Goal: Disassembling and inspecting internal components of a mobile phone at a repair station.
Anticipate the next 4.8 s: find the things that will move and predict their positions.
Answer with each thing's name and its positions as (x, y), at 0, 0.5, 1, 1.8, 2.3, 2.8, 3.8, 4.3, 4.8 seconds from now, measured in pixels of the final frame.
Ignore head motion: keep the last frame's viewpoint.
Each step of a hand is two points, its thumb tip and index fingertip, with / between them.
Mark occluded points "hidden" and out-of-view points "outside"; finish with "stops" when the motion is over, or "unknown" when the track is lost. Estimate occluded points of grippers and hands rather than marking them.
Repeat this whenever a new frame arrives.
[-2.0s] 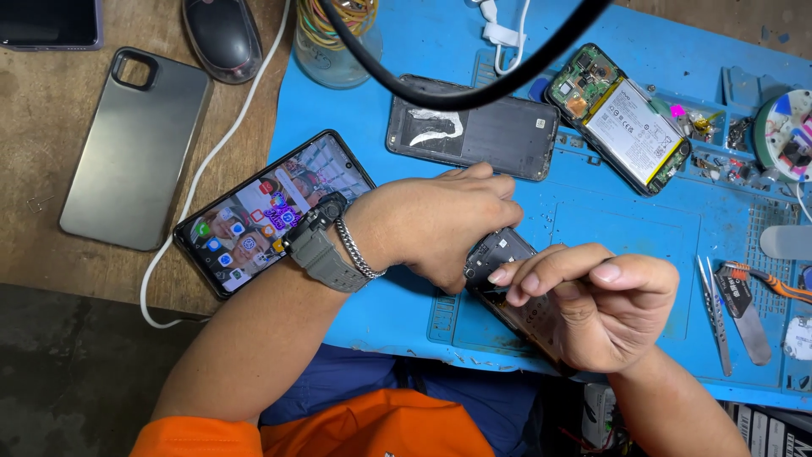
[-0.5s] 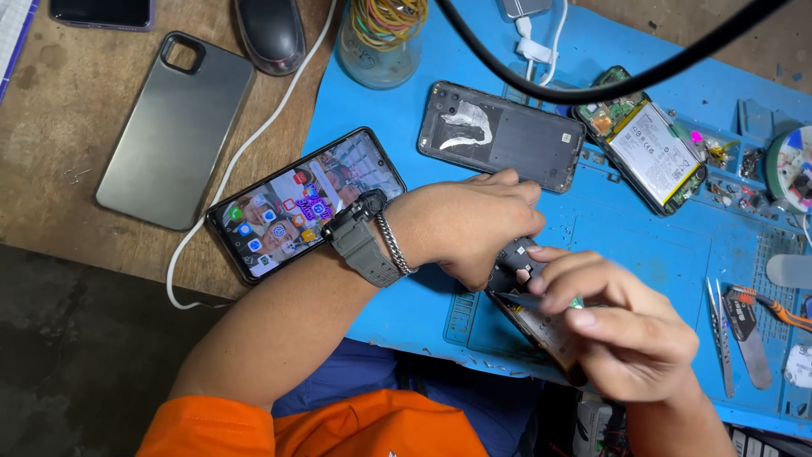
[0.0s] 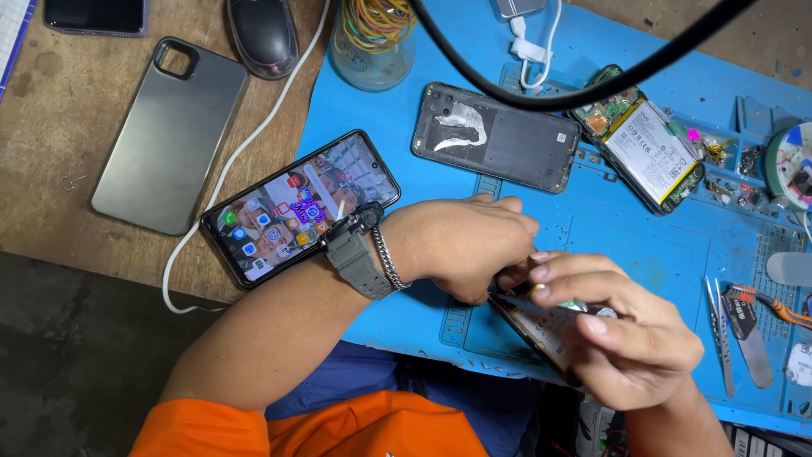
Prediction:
opened phone chassis with copper-shielded board: (543, 317) (551, 314) (562, 317) (543, 309) (541, 309) (539, 308) (549, 331) (551, 317) (558, 315)
precision screwdriver: (553, 307) (678, 232) (672, 220) (560, 286) (559, 291) hidden hidden (708, 215) (697, 197)
silver battery with yellow edges and green pull tab: (548, 326) (559, 319) (568, 322) (550, 321) (550, 322) (549, 327) (555, 340) (558, 321) (561, 320)
left hand: (480, 287)/(489, 287) (494, 279)/(473, 278) (575, 250)/(564, 253) (480, 292)/(513, 242) (481, 291)/(511, 244) (493, 284)/(510, 247) (493, 295)/(504, 293) (556, 255)/(550, 258) (534, 291)/(516, 245)
right hand: (576, 330)/(585, 323) (697, 239)/(800, 179) (682, 224)/(757, 167) (570, 294)/(601, 257) (573, 296)/(603, 266) (607, 352)/(590, 344) (606, 356)/(602, 348) (738, 212)/outside (711, 189)/(781, 146)

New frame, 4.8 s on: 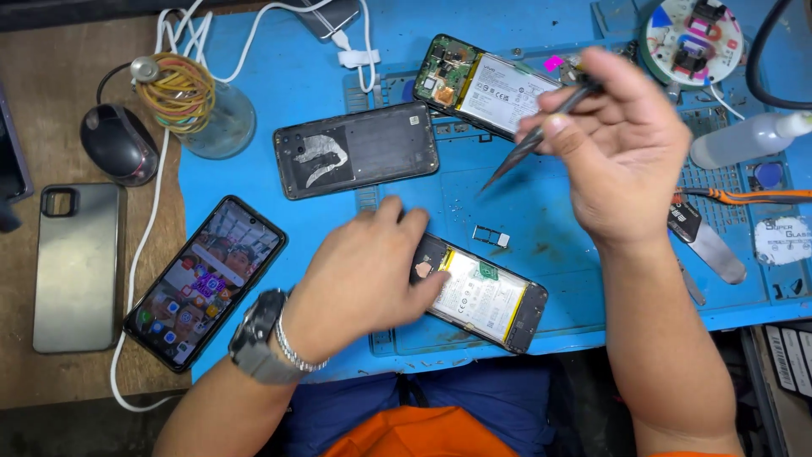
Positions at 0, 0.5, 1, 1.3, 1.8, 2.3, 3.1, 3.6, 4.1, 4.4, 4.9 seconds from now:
opened phone chassis with copper-shielded board: (473, 292) (478, 295) (474, 294) (461, 293) (467, 296) (470, 294) (465, 297) (461, 299) stops
precision screwdriver: (538, 135) (488, 264) (489, 274) (474, 259) (484, 228) (488, 229) (551, 230) (593, 231) (553, 229) stops
black motherboard cover plate: (428, 260) hidden hidden hidden (308, 161) stops
silver battery with yellow edges and green pull tab: (478, 296) (483, 299) (479, 299) (474, 299) (474, 298) (475, 296) (473, 298) (473, 300) (463, 302) stops
left hand: (444, 277)/(414, 240) (443, 279)/(419, 239) (407, 249)/(395, 233) (334, 149)/(330, 120) (430, 263)/(432, 264) (426, 264)/(433, 248) (425, 261)/(424, 256) (406, 249)/(416, 258) (471, 262)/(461, 259) (469, 252)/(461, 257) (463, 253)/(465, 255)
right hand: (547, 122)/(584, 56) (463, 245)/(431, 213) (469, 257)/(440, 235) (478, 238)/(447, 206) (479, 196)/(467, 167) (483, 196)/(466, 163) (523, 184)/(508, 163) (572, 170)/(566, 149) (483, 288)/(490, 266) (498, 260)/(496, 266) (482, 263)/(478, 265)

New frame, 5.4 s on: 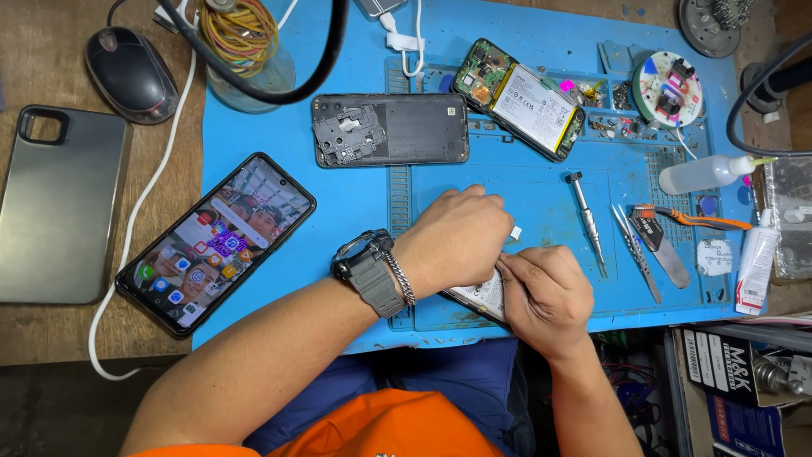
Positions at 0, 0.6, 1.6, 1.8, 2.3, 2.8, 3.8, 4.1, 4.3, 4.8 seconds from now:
opened phone chassis with copper-shielded board: (485, 292) (491, 275) (562, 255) (553, 256) (558, 252) (557, 252) (547, 249) (549, 243) (551, 239) (555, 239)
silver battery with yellow edges and green pull tab: (487, 293) (502, 280) (545, 259) (538, 256) (542, 254) (540, 254) (526, 252) (528, 247) stops
left hand: (480, 250)/(482, 247) (534, 219)/(494, 202) (562, 320)/(529, 288) (539, 306)/(521, 302) (533, 286)/(514, 288) (531, 284)/(509, 288) (525, 299)/(507, 306) (527, 288)/(512, 297) (527, 285)/(514, 294) (529, 281)/(509, 288)
right hand: (504, 257)/(501, 260) (536, 255)/(538, 259) (563, 276)/(555, 255) (553, 279)/(547, 261) (536, 277)/(540, 247) (526, 285)/(532, 250) (526, 290)/(528, 300) (532, 288)/(536, 283) (530, 287)/(535, 271) (526, 283)/(538, 268)

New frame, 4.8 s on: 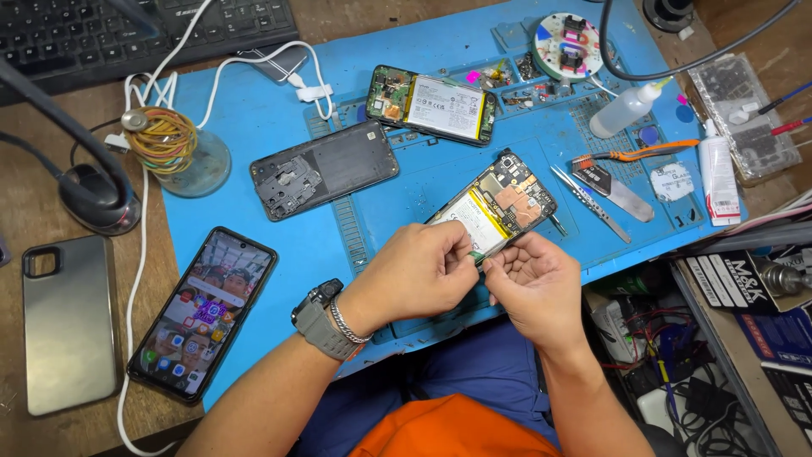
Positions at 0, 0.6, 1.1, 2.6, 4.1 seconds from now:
opened phone chassis with copper-shielded board: (488, 213) (485, 213) (490, 242) (500, 239) (484, 232)
silver battery with yellow edges and green pull tab: (472, 225) (471, 224) (472, 248) (489, 248) (475, 244)
left hand: (471, 259)/(456, 270) (474, 269)/(458, 261) (466, 289)/(447, 289) (479, 310)/(449, 306) (496, 285)/(455, 300)
right hand: (483, 261)/(490, 244) (484, 247)/(489, 257) (470, 279)/(459, 213) (497, 275)/(483, 211) (499, 282)/(446, 239)

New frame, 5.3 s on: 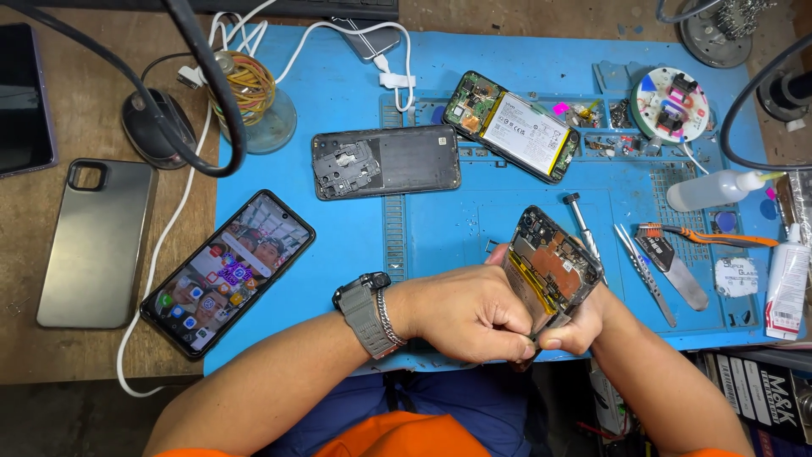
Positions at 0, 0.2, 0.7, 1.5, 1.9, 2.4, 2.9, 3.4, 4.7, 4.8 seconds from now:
opened phone chassis with copper-shielded board: (543, 279) (541, 278) (542, 278) (564, 255) (550, 251) (578, 264) (569, 282) (558, 284) stops
silver battery with yellow edges and green pull tab: (528, 292) (525, 292) (528, 289) (495, 243) (501, 232) (509, 240) (477, 205) (499, 244) (551, 256) (548, 255)
left hand: (530, 346)/(491, 350) (525, 344)/(495, 353) (535, 348)/(495, 356) (462, 233)/(437, 246) (515, 273)/(480, 225) (498, 226)/(508, 230) (467, 199)/(475, 180) (498, 233)/(505, 215) (513, 288)/(504, 280) (510, 287)/(500, 281)
right hand: (556, 319)/(498, 258) (564, 294)/(510, 246) (573, 309)/(519, 264) (550, 275)/(542, 245) (528, 257)/(537, 239) (557, 284)/(550, 255) (569, 285)/(605, 240) (586, 265)/(611, 239) (554, 282)/(550, 286) (550, 280)/(546, 285)

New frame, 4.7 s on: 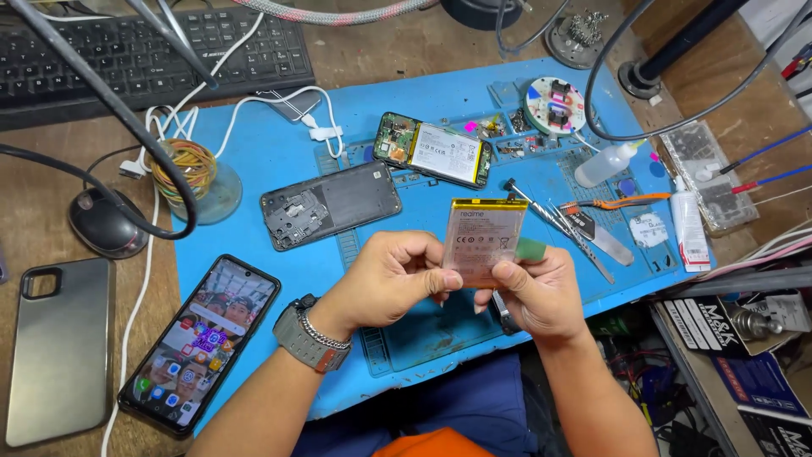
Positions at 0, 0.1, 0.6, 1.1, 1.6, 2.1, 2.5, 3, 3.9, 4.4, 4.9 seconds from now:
silver battery with yellow edges and green pull tab: (483, 242) (481, 242) (414, 310) (367, 311) (325, 323) (327, 325) (327, 327) (329, 323) (435, 323) stops
black smartphone with lit screen: (199, 345) (199, 345) (199, 345) (199, 345) (199, 345) (199, 345) (199, 345) (199, 345) (199, 345) (207, 343) (205, 326)
left hand: (462, 277)/(454, 273) (458, 276)/(450, 275) (392, 216)/(386, 223) (339, 193)/(331, 215) (327, 363)/(304, 330) (321, 366)/(321, 319) (320, 380)/(316, 324) (326, 373)/(298, 318) (361, 371)/(317, 318) (251, 360)/(164, 346) (270, 371)/(139, 328)
right hand: (494, 263)/(493, 268) (491, 263)/(489, 268) (437, 316)/(443, 288) (392, 320)/(388, 313) (364, 348)/(339, 308) (347, 346)/(330, 314) (356, 393)/(346, 343) (486, 441)/(479, 422) outside (320, 454)/(309, 435) (251, 372)/(206, 320)

